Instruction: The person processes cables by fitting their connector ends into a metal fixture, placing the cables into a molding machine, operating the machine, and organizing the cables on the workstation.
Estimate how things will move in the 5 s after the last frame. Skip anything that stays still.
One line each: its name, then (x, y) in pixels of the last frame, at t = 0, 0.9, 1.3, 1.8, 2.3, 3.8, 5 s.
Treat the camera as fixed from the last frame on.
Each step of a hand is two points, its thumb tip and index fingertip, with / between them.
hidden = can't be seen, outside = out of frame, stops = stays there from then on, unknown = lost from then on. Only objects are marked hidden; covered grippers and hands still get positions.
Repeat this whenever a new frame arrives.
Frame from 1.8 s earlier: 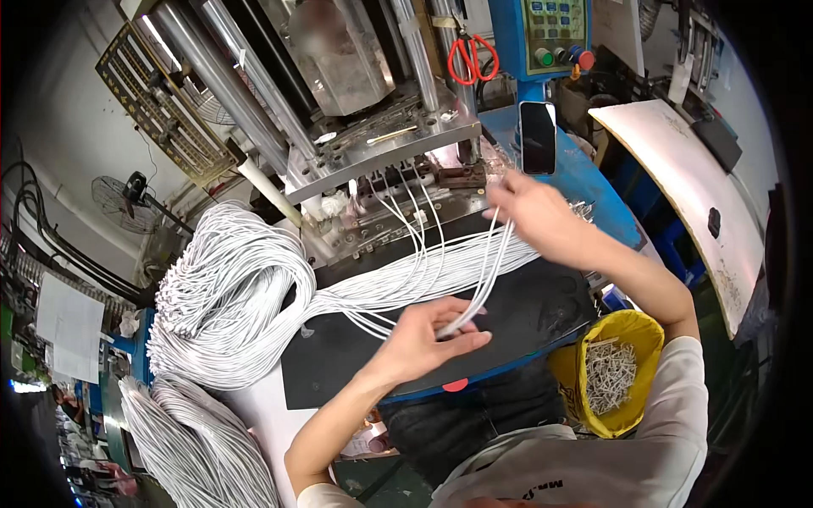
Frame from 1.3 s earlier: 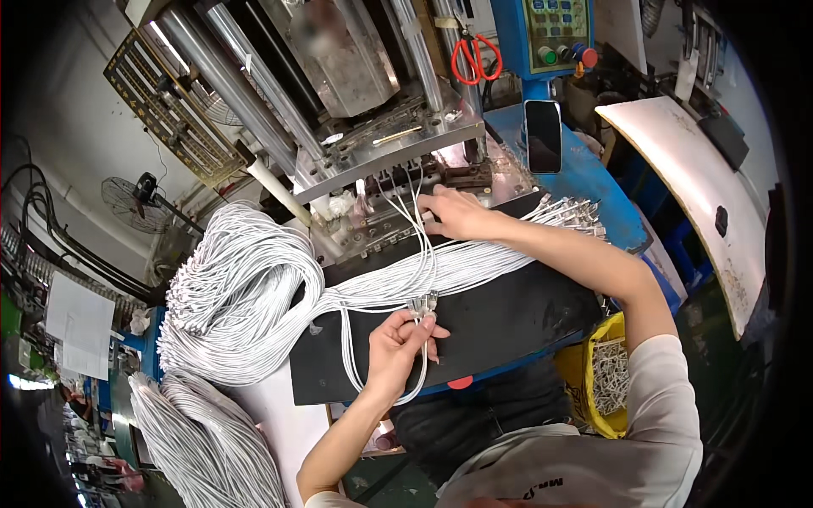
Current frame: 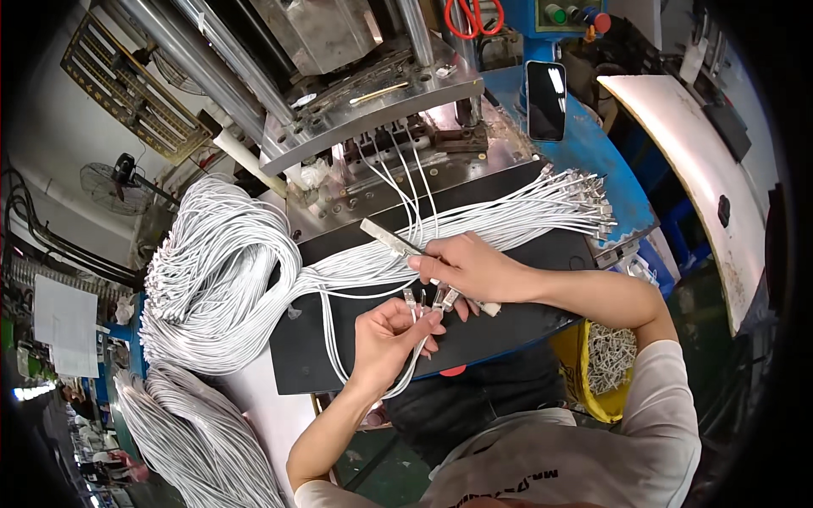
metal fixture bar: (426, 264) (427, 277) (439, 282) (492, 183) (490, 196) (471, 189) hidden
metal fixture bar: (385, 133) (385, 133) (385, 133) (385, 133) (398, 126) (375, 198) (375, 198)
bunch of four white cables: (406, 371) (418, 378) (421, 376) (464, 298) (464, 295) (462, 268) (414, 221)
bunch of four white cables: (420, 222) (420, 222) (420, 222) (420, 222) (408, 206) hidden hidden
left hand: (435, 317)/(432, 316) (419, 310)/(426, 310) (406, 302)/(428, 316) (395, 218)/(394, 211) (410, 194)/(420, 203) (511, 272)/(487, 262) (428, 191)/(384, 142)
right hand: (414, 261)/(432, 282) (437, 324)/(433, 285) (433, 312)/(445, 295) (482, 205)/(502, 196) (424, 107)/(424, 99) (498, 176)/(515, 179) (418, 159)/(399, 123)

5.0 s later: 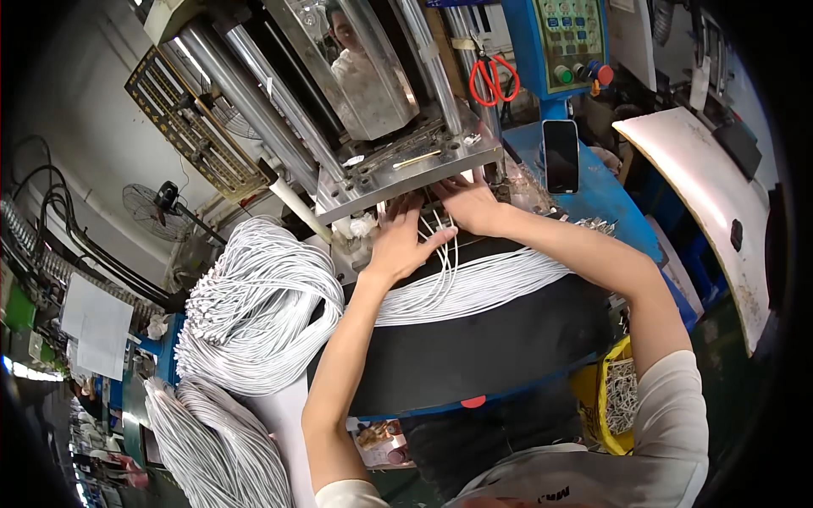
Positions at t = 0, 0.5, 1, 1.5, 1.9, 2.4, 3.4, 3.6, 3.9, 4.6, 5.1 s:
bunch of four white cables: (446, 269) (444, 261) (444, 261) (444, 261) (360, 248) (348, 249) (447, 262) stops
bunch of four white cables: hidden hidden hidden hidden hidden hidden (379, 294) (384, 291) (402, 293) (380, 292) (455, 274)
white plastic molding runner: (401, 254) (401, 254) (401, 254) (401, 254) (398, 254) (541, 331) hidden hidden hidden hidden hidden
left hand: (458, 243)/(422, 199) (406, 420)/(418, 430) (394, 417)/(412, 431) (500, 425)/(509, 420) (367, 312)/(384, 287) (363, 313)/(371, 298) (366, 313)/(362, 293) (366, 313)/(365, 295) (392, 307)/(382, 295) (300, 289)/(308, 299) (397, 298)/(394, 321)
right hand: (450, 214)/(435, 181) (565, 378)/(531, 333) (568, 379)/(532, 330) (499, 298)/(484, 272) (410, 256)/(412, 253) (515, 295)/(512, 290) (404, 304)/(401, 289) (422, 307)/(418, 291) (426, 306)/(421, 289) (449, 294)/(455, 283) (506, 261)/(515, 247)

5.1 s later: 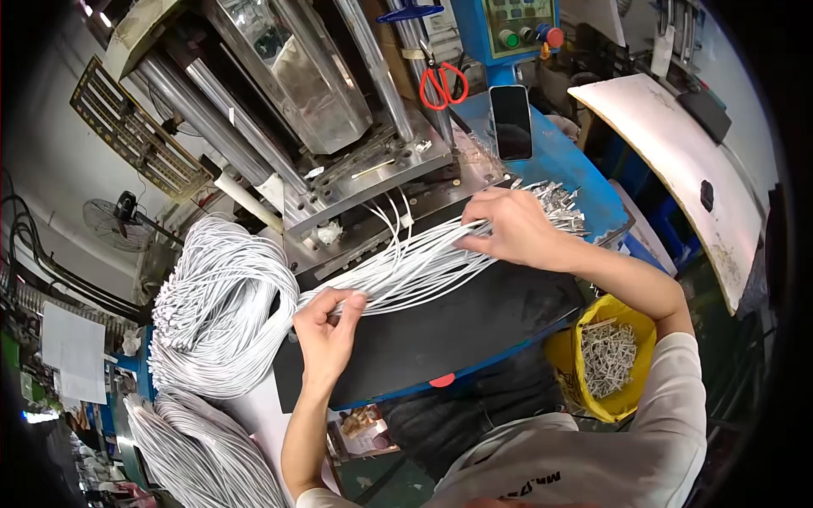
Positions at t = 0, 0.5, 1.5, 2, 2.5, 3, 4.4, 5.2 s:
metal fixture bar: (363, 248) (363, 248) (363, 248) (378, 246) (457, 261) (420, 303) (461, 307) (469, 229)
bunch of four white cables: (413, 258) (349, 280) (410, 385) (412, 388) (415, 389) (422, 391) (472, 388) (466, 335)
left hand: (356, 289)/(356, 312) (234, 301)/(258, 317) (426, 329)/(439, 330) (406, 322)/(413, 320) (417, 329)/(427, 335) (436, 342)/(437, 345) (423, 350)/(428, 344) (397, 230)/(407, 236)
right hand: (465, 240)/(474, 225) (437, 265)/(434, 249) (436, 236)/(434, 220) (414, 249)/(410, 225) (461, 285)/(463, 284) (412, 303)/(424, 318) (475, 319)/(480, 299) (399, 142)/(403, 131)

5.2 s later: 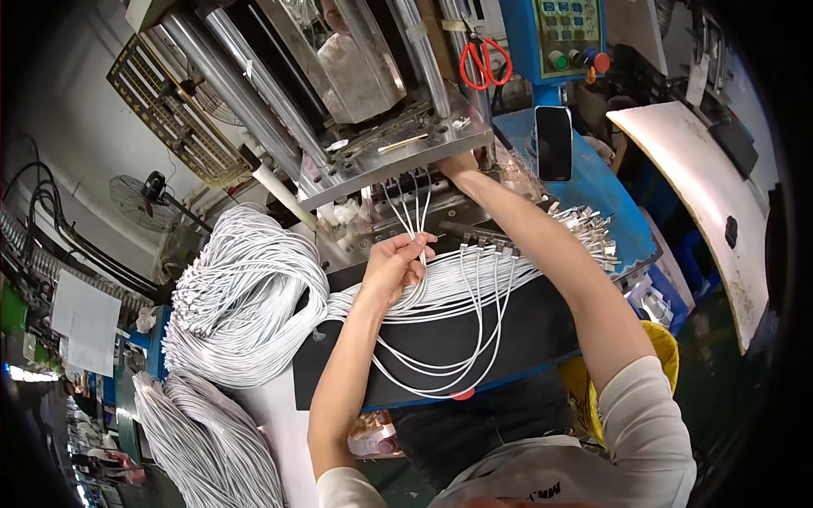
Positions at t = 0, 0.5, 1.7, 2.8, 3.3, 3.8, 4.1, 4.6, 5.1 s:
metal fixture bar: (413, 178) (419, 206) hidden (403, 238) stops
metal fixture bar: (494, 239) (494, 239) (431, 178) (411, 182) hidden hidden hidden hidden hidden
bunch of four white cables: (417, 254) (379, 275) hidden hidden hidden hidden hidden hidden hidden
bunch of four white cables: (483, 345) (483, 345) (444, 270) (445, 283) stops
left hand: (424, 234)/(433, 241) (378, 287)/(384, 296) (460, 245)/(447, 250) (484, 407)/(483, 364) (371, 407)/(399, 432) (382, 410)/(410, 432) (463, 407)/(471, 404) (458, 404)/(463, 395) (459, 408)/(464, 399)
right hand: (433, 149)/(437, 139) (429, 194)/(436, 189) (443, 162)/(446, 151) (498, 320)/(463, 279) (550, 355)/(509, 339) (552, 360)/(515, 347) (533, 435)/(523, 408) (544, 428)/(519, 390) (552, 399)/(521, 379)

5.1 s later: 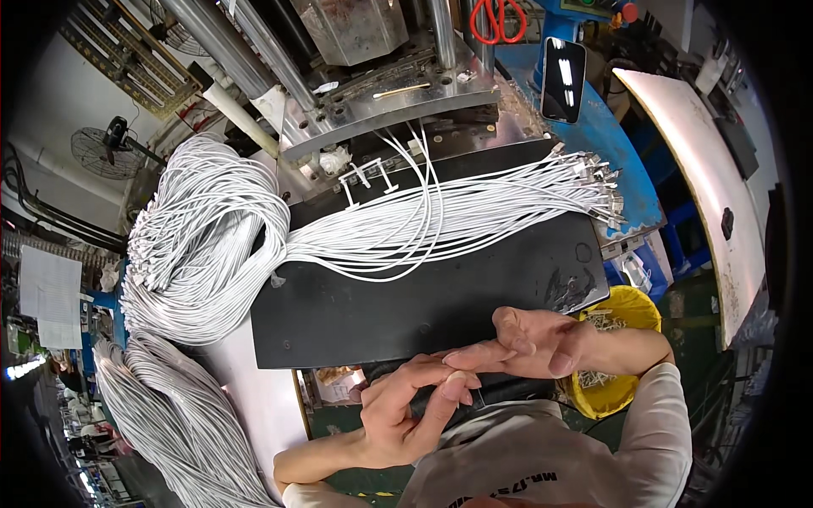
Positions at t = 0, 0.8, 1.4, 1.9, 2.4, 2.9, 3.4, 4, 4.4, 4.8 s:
left hand: (451, 382)/(456, 371) (440, 370)/(439, 359) (435, 376)/(440, 359) (453, 384)/(450, 372) (460, 394)/(451, 379) (440, 387)/(443, 384) (439, 383)/(449, 381) (466, 391)/(469, 385) (455, 385)/(455, 383) (473, 308)/(489, 291)
right hand: (560, 377)/(527, 351) (514, 413)/(514, 393) (507, 399)/(510, 399) (502, 370)/(517, 350) (502, 361)/(515, 344) (491, 372)/(484, 357) (492, 376)/(478, 360) (509, 391)/(500, 386) (510, 363)/(504, 350) (421, 171)/(415, 169)

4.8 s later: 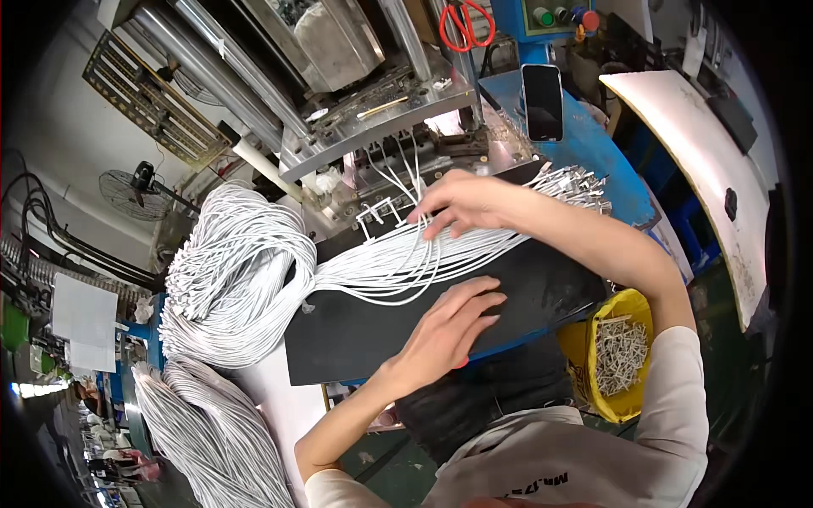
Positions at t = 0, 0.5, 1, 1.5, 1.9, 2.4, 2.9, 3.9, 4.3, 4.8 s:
metal fixture bar: (387, 204) (387, 204) (387, 204) (387, 204) (387, 204) (387, 204) (387, 204) (409, 221) (476, 223) (421, 266)
bunch of four white cables: (426, 241) (310, 191) stops
bunch of four white cables: hidden hidden (380, 232) (359, 238) (408, 229) (443, 226) (454, 228) (423, 351) (423, 354) (422, 363)
left hand: (476, 318)/(487, 301) (351, 254)/(348, 250) (352, 241)/(347, 244) (350, 247)/(345, 248) (354, 254)/(347, 252) (355, 262)/(349, 262) (366, 254)/(356, 252) (434, 302)/(436, 299) (439, 305)/(433, 298) (443, 312)/(437, 310)
right hand: (421, 203)/(418, 201) (388, 213)/(394, 208) (415, 235)/(415, 212) (386, 233)/(380, 220) (498, 215)/(483, 200) (546, 208)/(539, 194) (564, 209)/(561, 197) (450, 211)/(443, 195) (497, 254)/(496, 238) (421, 269)/(439, 285)

